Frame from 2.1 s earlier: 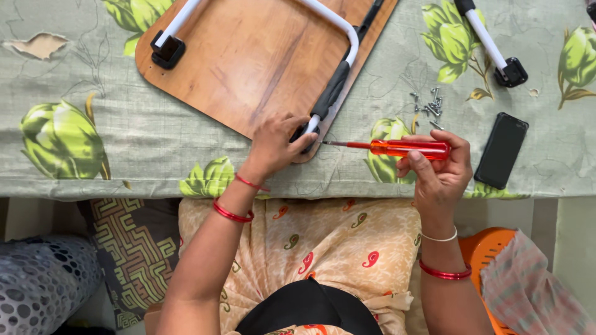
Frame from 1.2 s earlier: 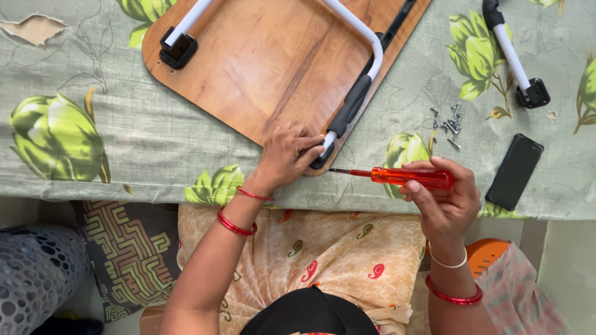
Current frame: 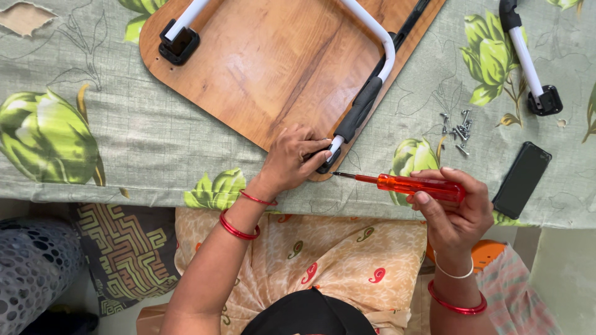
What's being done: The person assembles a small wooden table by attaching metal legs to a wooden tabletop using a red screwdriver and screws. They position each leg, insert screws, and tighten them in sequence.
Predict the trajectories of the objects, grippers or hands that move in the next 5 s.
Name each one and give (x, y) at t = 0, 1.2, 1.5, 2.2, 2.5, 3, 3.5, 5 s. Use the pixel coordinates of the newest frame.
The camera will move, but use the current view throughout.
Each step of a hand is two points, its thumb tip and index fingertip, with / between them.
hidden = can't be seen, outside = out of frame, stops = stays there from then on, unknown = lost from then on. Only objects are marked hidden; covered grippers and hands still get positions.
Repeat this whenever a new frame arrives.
red screwdriver: (400, 184) (408, 184) (400, 183) (386, 179) (381, 180) (375, 178) (375, 182) (357, 184)
left hand: (327, 155)/(330, 142) (329, 154)/(330, 143) (329, 154)/(330, 143) (329, 154)/(330, 143) (329, 152)/(331, 142) (330, 146)/(332, 135) (317, 146)/(319, 125) (355, 172)/(355, 147)
right hand: (421, 191)/(445, 171) (429, 191)/(455, 169) (420, 191)/(441, 171) (398, 187)/(420, 167) (390, 190)/(408, 168) (379, 184)/(392, 156) (382, 184)/(394, 157) (368, 184)/(366, 171)

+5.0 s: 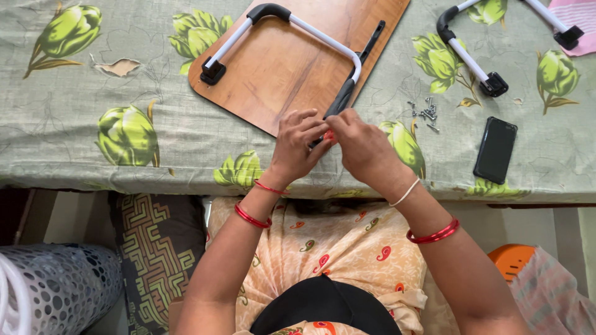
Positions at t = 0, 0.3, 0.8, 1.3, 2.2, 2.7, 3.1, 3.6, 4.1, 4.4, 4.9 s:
red screwdriver: (329, 136) (324, 140) (330, 136) (327, 140) (329, 135) (327, 134) (324, 127) (332, 135) (328, 124) hidden hidden
left hand: (333, 142)/(329, 126) (334, 149)/(332, 131) (335, 150)/(332, 127) (333, 147)/(330, 127) (332, 145)/(330, 124) (333, 142)/(332, 124) (329, 134)/(327, 124) (334, 143)/(333, 129) (336, 138)/(331, 125) (332, 127)/(327, 124) (345, 144)/(340, 132)
right hand: (336, 135)/(331, 125) (317, 135)/(339, 135) (325, 134)/(340, 130) (336, 136)/(326, 124) (324, 133)/(339, 130) (331, 133)/(332, 129) (318, 122)/(336, 121) (340, 134)/(333, 125) (321, 129)/(340, 122) (308, 129)/(329, 122) (321, 110)/(317, 119)

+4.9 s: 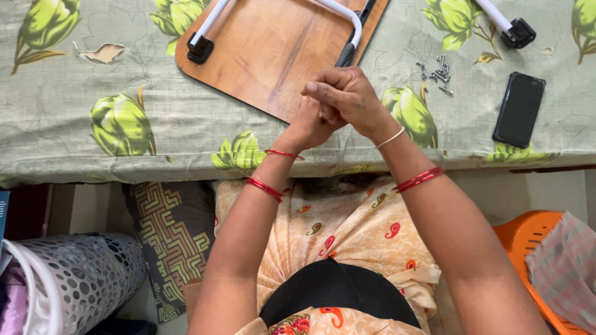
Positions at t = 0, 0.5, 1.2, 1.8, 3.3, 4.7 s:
left hand: (348, 119)/(341, 106) (344, 110)/(337, 96) (345, 116)/(346, 101) (344, 106)/(343, 96) (342, 117)/(340, 108) (351, 115)/(348, 109)
right hand: (310, 85)/(309, 96) (339, 52)/(329, 69) (334, 109)/(330, 105) (329, 107)/(324, 102) (336, 112)/(331, 109) (314, 72)/(310, 91)

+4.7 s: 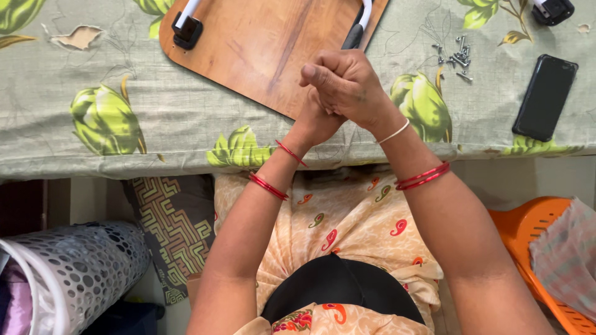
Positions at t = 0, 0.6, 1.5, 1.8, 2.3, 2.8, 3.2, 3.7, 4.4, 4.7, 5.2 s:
red screwdriver: hidden hidden hidden hidden hidden (338, 94) (381, 82) (487, 98) (469, 97) (475, 95) (455, 105)
small metal screw: hidden hidden hidden hidden hidden hidden hidden hidden hidden (438, 59) (400, 69)
left hand: (353, 107)/(349, 100) (346, 112)/(352, 103) (335, 106)/(326, 87) (342, 96)/(335, 99) (346, 107)/(342, 99) (346, 99)/(341, 97) (373, 102)/(360, 68) (392, 135)/(389, 105) (385, 144)/(383, 112) (384, 137)/(380, 113) (388, 84)/(383, 71)
right hand: (309, 66)/(306, 86) (334, 46)/(327, 67) (277, 98)/(276, 96) (306, 67)/(306, 78) (332, 48)/(328, 61) (314, 94)/(333, 79) (379, 64)/(393, 60) (506, 103)/(509, 105) (484, 101)/(483, 103) (494, 100)/(494, 103) (489, 111)/(490, 112)

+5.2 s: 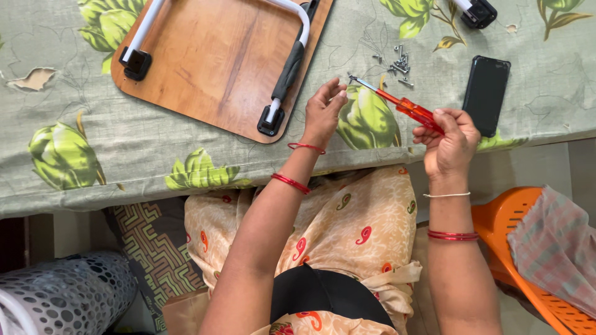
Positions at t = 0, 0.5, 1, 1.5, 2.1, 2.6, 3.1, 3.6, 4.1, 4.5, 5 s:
red screwdriver: (408, 108) (415, 108) (417, 109) (408, 105) (396, 105) (380, 105) (324, 110) (283, 103) (244, 112) stops
small metal screw: (351, 77) (363, 73) (363, 79) (352, 74) (336, 75) (315, 76) (265, 77) (240, 128) hidden hidden hidden
left hand: (344, 92)/(339, 79) (353, 86)/(348, 80) (358, 72)/(361, 78) (346, 69)/(352, 74) (331, 68)/(338, 71) (309, 70)/(318, 73) (265, 72)/(275, 72) (257, 113)/(260, 113) (271, 132)/(264, 121) stops
right hand: (440, 111)/(441, 112) (450, 116)/(451, 117) (452, 117)/(452, 118) (443, 113)/(445, 113) (435, 112)/(435, 112) (420, 109)/(422, 109) (344, 125)/(352, 111) (292, 94)/(304, 64) (243, 104)/(232, 79) (241, 105)/(232, 79) (241, 108)/(234, 84)

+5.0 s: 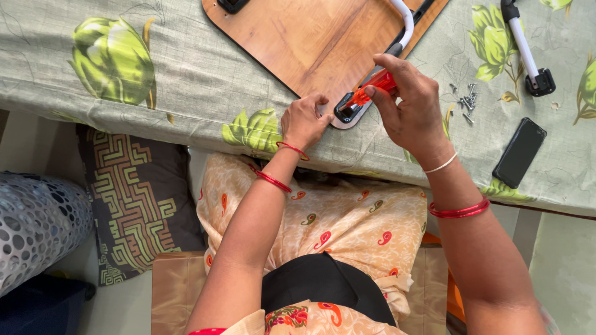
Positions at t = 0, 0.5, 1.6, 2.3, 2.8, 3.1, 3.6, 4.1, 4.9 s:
red screwdriver: (369, 92) (378, 92) (377, 109) (376, 103) (375, 105) (388, 108) (363, 107) (370, 107) (374, 104)
left hand: (332, 118)/(326, 103) (343, 106)/(339, 87) (374, 114)/(379, 92) (369, 112)/(366, 90) (370, 115)/(368, 90) (374, 108)/(372, 85) (369, 102)/(369, 87) (376, 106)/(376, 86) (373, 110)/(370, 92)
right hand: (366, 86)/(376, 59) (355, 94)/(399, 87) (379, 104)/(396, 98) (372, 92)/(401, 92) (375, 90)/(396, 93) (392, 106)/(396, 90) (366, 82)/(383, 87) (368, 94)/(394, 95) (367, 90)/(398, 95)

